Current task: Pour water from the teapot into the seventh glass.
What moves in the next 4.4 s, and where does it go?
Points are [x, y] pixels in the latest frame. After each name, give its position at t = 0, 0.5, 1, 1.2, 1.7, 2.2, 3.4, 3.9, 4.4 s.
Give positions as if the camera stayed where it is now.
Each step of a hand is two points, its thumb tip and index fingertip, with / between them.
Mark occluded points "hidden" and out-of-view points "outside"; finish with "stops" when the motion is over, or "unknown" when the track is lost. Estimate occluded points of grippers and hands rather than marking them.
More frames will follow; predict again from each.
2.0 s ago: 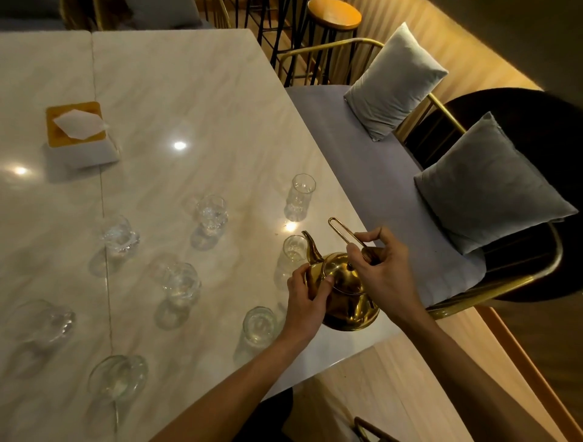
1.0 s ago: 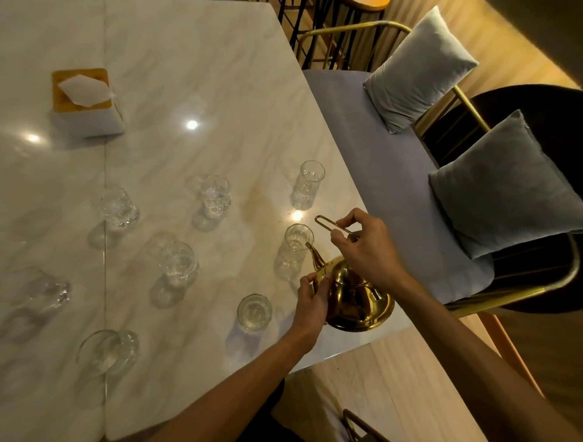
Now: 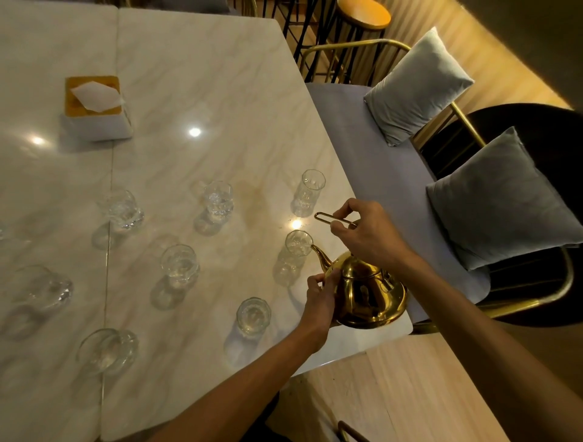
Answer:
gold metal teapot: [366, 291] [368, 288] [368, 288] [368, 288] [365, 290] [357, 298] [359, 258] [354, 191] [379, 168]
left hand: [335, 270]/[329, 272] [337, 268]/[333, 272] [337, 267]/[334, 272] [336, 268]/[334, 271] [332, 270]/[331, 273] [330, 276]/[322, 275] [351, 239]/[327, 215] [350, 176]/[315, 148] [379, 163]/[336, 145]
right hand: [330, 221]/[334, 216] [327, 219]/[330, 214] [326, 221]/[329, 215] [325, 221]/[328, 214] [324, 223]/[326, 217] [334, 237]/[336, 228] [386, 219]/[404, 202] [407, 134]/[424, 91] [422, 128]/[425, 101]

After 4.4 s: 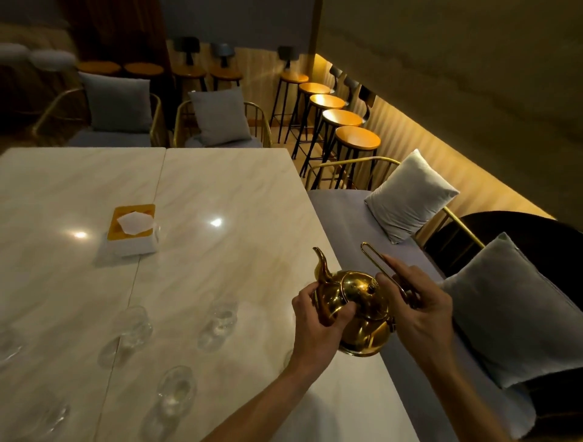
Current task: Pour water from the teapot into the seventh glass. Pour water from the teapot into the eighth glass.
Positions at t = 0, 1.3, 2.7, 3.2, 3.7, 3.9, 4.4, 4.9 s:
gold metal teapot: [356, 310] [372, 306] [373, 302] [374, 303] [374, 300] stops
left hand: [356, 306]/[322, 280] [366, 301]/[338, 299] [351, 292]/[350, 308] [348, 297]/[362, 304] [348, 294]/[362, 300] [347, 293]/[362, 300] stops
right hand: [387, 281]/[387, 257] [379, 266]/[378, 281] [339, 262]/[332, 255] [331, 263]/[325, 258] [329, 260]/[324, 257] [330, 259]/[324, 256] [327, 258]/[324, 254] [327, 256]/[329, 255]

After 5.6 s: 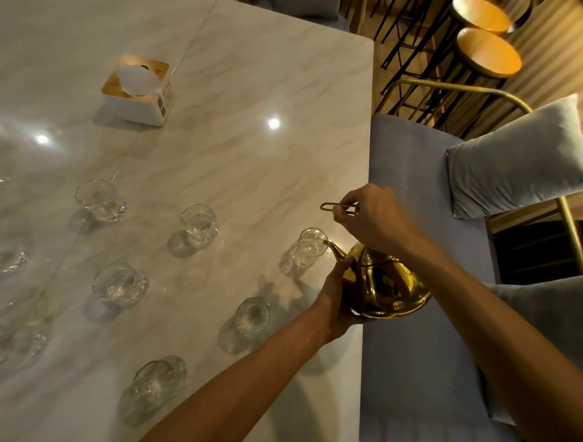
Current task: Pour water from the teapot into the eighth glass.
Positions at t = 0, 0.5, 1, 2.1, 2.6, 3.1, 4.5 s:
gold metal teapot: [384, 282] [387, 280] [386, 280] [375, 294] [364, 290] [348, 278] outside
left hand: [352, 257]/[371, 271] [354, 255]/[372, 270] [354, 256]/[372, 269] [354, 263]/[354, 273] [355, 264]/[334, 250] [334, 259]/[309, 222] outside
right hand: [333, 202]/[338, 202] [333, 200]/[339, 201] [331, 200]/[337, 201] [354, 221]/[355, 218] [382, 237]/[379, 228] [401, 207]/[394, 192] unknown

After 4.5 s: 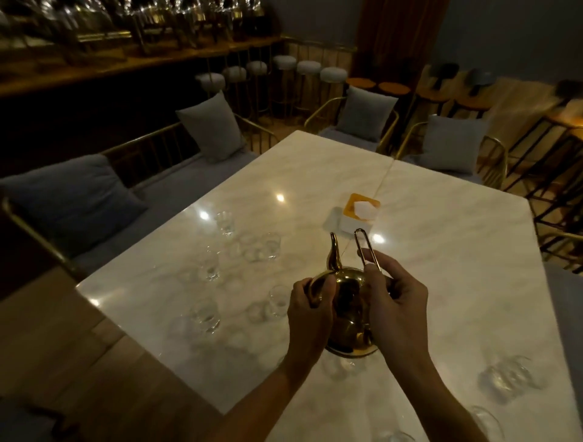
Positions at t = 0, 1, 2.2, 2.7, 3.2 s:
gold metal teapot: [347, 310] [176, 229] [147, 232] stops
left hand: [336, 278]/[322, 278] [173, 214]/[176, 218] [160, 225]/[162, 230] [163, 228]/[169, 231] [161, 228]/[168, 231]
right hand: [371, 262]/[360, 249] [181, 189]/[171, 187] [151, 209]/[141, 216] [146, 211]/[136, 215] [151, 211]/[139, 218]

